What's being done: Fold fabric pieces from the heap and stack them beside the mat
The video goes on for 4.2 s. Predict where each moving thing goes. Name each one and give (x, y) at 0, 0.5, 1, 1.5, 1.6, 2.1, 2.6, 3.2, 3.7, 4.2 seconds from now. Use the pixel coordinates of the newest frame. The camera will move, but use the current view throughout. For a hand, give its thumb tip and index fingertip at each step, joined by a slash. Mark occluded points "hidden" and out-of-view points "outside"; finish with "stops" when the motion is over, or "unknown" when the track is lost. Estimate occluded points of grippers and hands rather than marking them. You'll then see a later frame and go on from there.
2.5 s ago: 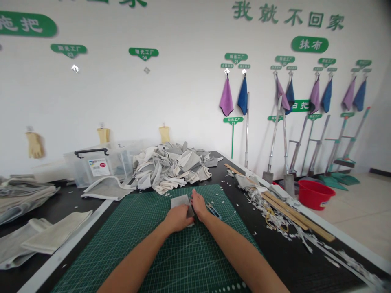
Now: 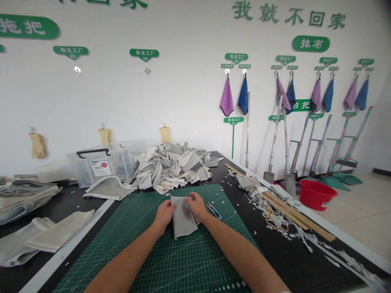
small grey fabric piece: (183, 216) (178, 215) (176, 214) (179, 222) (179, 223) (175, 231) (180, 227) (181, 227) (181, 217) (178, 211)
left hand: (177, 204)/(178, 202) (174, 201)/(175, 200) (170, 204)/(172, 200) (177, 209)/(180, 199) (177, 209)/(180, 199) (176, 210)/(177, 210) (176, 205)/(177, 205) (175, 206)/(176, 205) (170, 205)/(171, 207) (168, 199)/(166, 191)
right hand: (187, 197)/(190, 194) (188, 195)/(183, 196) (188, 194)/(182, 200) (183, 196)/(182, 199) (183, 197)/(182, 199) (181, 200)/(179, 203) (182, 199)/(180, 206) (178, 203)/(179, 207) (183, 196)/(181, 198) (184, 192)/(183, 194)

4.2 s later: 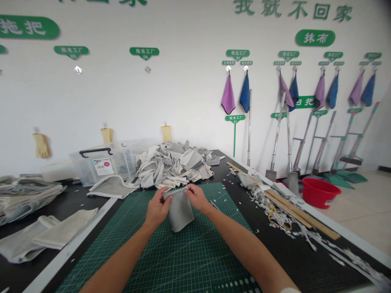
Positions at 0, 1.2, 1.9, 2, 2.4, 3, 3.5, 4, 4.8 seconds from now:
small grey fabric piece: (180, 209) (188, 192) (181, 208) (183, 209) (185, 204) (189, 200) (189, 191) (174, 204) (171, 210)
left hand: (171, 197)/(168, 189) (182, 214)/(184, 211) (176, 196)/(179, 192) (179, 198)/(181, 192) (182, 204)/(182, 194) (192, 224)/(193, 219) (182, 203)/(181, 194) (164, 203)/(164, 202) (160, 208)/(162, 209)
right hand: (186, 190)/(185, 193) (200, 176)/(198, 177) (187, 187)/(184, 187) (187, 186)/(185, 187) (189, 184)/(187, 186) (196, 179)/(193, 177) (201, 176)/(199, 175) (188, 195)/(187, 197) (185, 202)/(184, 203)

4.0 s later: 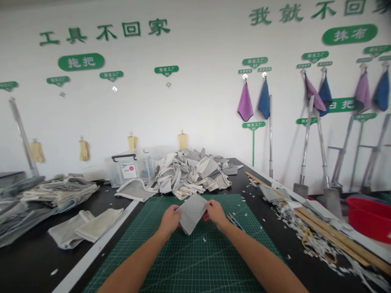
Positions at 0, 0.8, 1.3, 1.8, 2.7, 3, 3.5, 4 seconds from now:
small grey fabric piece: (192, 212) (189, 218) (155, 213) (103, 224) stops
long light grey fabric piece: (136, 190) (136, 190) (136, 190) (136, 190) (136, 190) (136, 190) (141, 193) (187, 213)
left hand: (182, 210)/(182, 209) (178, 214)/(180, 216) (142, 211)/(144, 211) (91, 222)/(84, 223) (159, 199)/(148, 197) (157, 197)/(146, 198) (164, 190)/(153, 179) (186, 187)/(170, 167)
right hand: (206, 205)/(205, 206) (203, 211)/(202, 212) (202, 212)/(201, 213) (201, 212)/(200, 213) (202, 213)/(200, 214) (201, 213)/(200, 214) (202, 212)/(199, 210) (194, 198)/(191, 186)

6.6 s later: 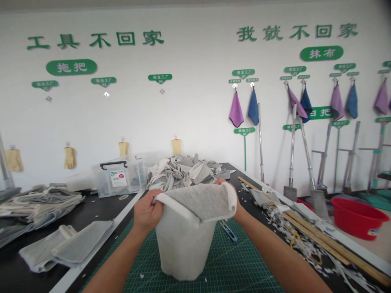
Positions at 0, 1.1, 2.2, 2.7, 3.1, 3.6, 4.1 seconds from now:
long light grey fabric piece: (189, 224) (182, 255) (180, 260) (180, 273) (181, 283) stops
left hand: (161, 198)/(163, 193) (168, 216)/(168, 219) (164, 218)/(166, 214) (150, 278)/(155, 275) outside/(164, 292) (159, 239)/(159, 234) (157, 246)/(158, 242)

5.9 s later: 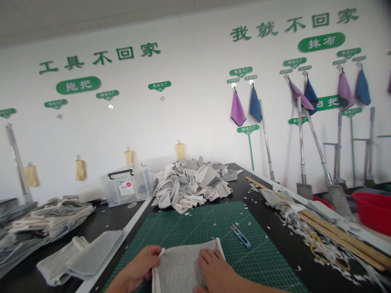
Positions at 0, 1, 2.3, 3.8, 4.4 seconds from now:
long light grey fabric piece: (185, 269) (200, 280) (203, 268) (192, 272) (183, 263)
right hand: (197, 292)/(198, 261) outside outside/(200, 288) unknown

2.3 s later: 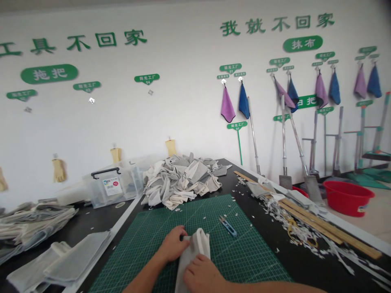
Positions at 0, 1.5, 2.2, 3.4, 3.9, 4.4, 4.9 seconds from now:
long light grey fabric piece: (192, 259) (183, 264) (174, 257) (162, 222) (154, 220) (134, 229) (110, 240)
left hand: (186, 241)/(187, 237) (194, 257)/(190, 251) (170, 226)/(164, 231) (150, 227)/(151, 223) (143, 226)/(144, 221) unknown

